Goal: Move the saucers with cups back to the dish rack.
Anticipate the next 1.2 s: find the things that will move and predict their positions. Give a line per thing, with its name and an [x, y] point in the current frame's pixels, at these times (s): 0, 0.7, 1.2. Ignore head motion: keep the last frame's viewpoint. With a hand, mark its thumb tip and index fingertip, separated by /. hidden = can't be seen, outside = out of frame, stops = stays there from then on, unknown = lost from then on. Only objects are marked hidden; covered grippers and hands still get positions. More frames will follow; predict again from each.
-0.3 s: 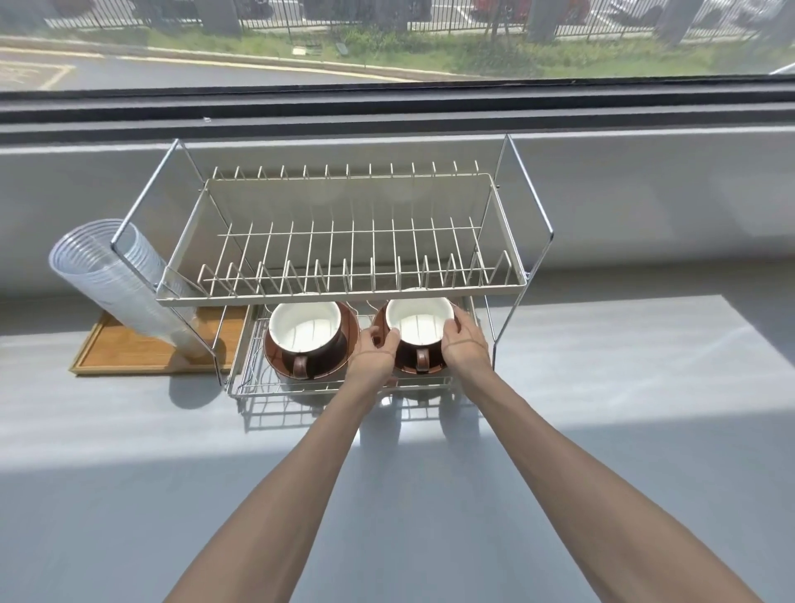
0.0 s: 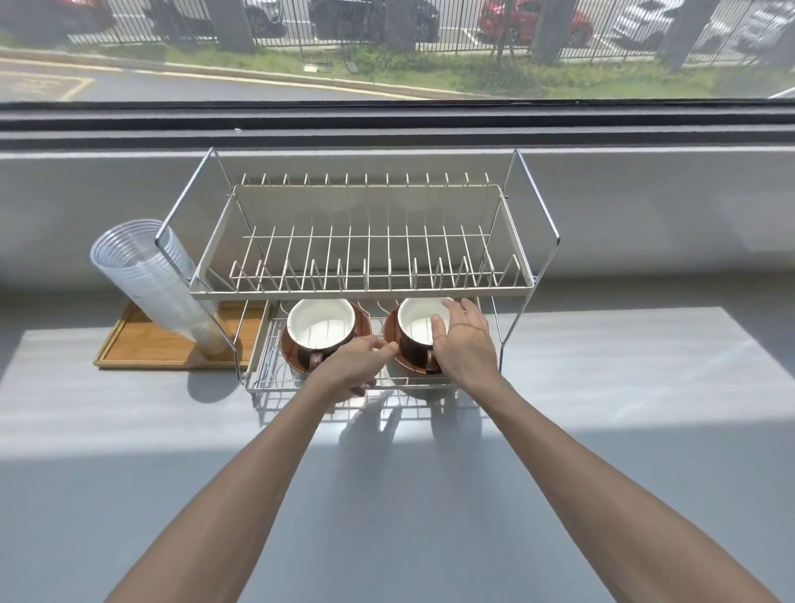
left hand: [396, 341]/[391, 350] [279, 310]/[267, 303] [288, 322]/[288, 318]
right hand: [439, 317]/[446, 302] [348, 310]/[358, 319] [358, 318]/[360, 312]

